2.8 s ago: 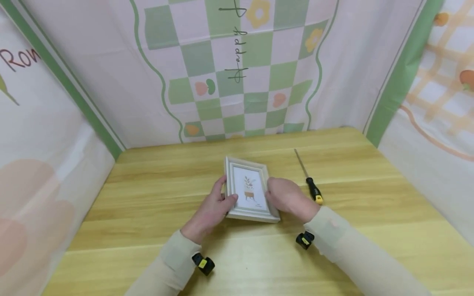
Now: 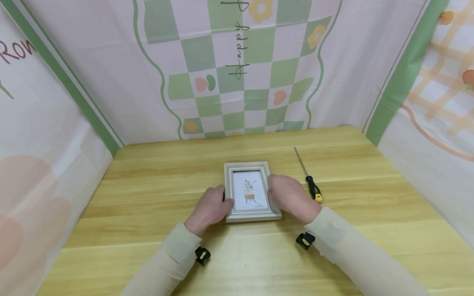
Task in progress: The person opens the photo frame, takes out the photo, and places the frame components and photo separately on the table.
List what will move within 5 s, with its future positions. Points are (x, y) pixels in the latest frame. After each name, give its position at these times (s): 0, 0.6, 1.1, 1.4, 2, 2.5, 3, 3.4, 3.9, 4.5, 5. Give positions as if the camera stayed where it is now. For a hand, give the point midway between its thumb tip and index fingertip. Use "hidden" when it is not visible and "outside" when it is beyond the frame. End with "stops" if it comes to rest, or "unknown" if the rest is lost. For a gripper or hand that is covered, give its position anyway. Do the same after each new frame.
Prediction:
white picture frame: (250, 192) (249, 189) (243, 184) (236, 185) (218, 184) (190, 186) (179, 188) (175, 190) (170, 191) stops
left hand: (239, 201) (240, 198) (233, 187) (225, 187) (207, 185) (179, 190) (168, 190) (162, 193) (157, 196) (157, 198) (206, 182)
right hand: (280, 188) (280, 185) (274, 184) (266, 186) (253, 179) (260, 182) (265, 185) (268, 188) (269, 188) (272, 193) (274, 192)

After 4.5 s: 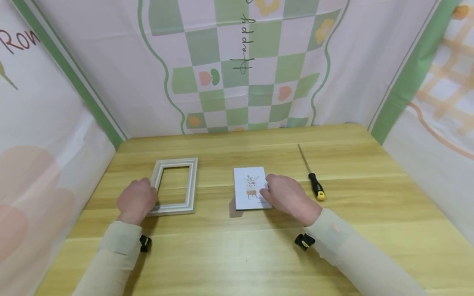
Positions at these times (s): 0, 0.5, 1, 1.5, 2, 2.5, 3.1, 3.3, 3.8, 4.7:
left hand: (160, 192) (209, 178) (255, 204) (256, 206) (255, 206) (255, 206) (257, 203) stops
right hand: (275, 190) (276, 189) (276, 189) (275, 189) (275, 188) (274, 187) (275, 185) (275, 185) (276, 182) (275, 177)

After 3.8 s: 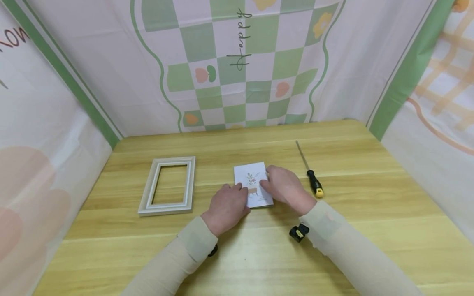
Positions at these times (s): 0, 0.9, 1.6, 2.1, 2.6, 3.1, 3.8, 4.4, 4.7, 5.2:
clear cover sheet: hidden (254, 181) (253, 182) (253, 182) (252, 182) (248, 183) (235, 183) (212, 180) (210, 182) (207, 182)
left hand: (256, 203) (258, 201) (257, 201) (256, 201) (255, 196) (246, 182) (234, 175) (213, 175) (210, 177) (204, 181)

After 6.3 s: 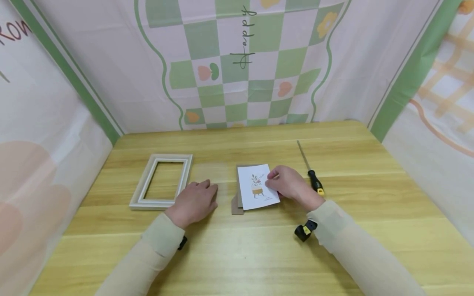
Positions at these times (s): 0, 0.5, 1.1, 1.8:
photo of a potted plant: (258, 186) (272, 181) (289, 181) (291, 184)
right hand: (277, 181) (292, 175) (309, 176) (314, 177)

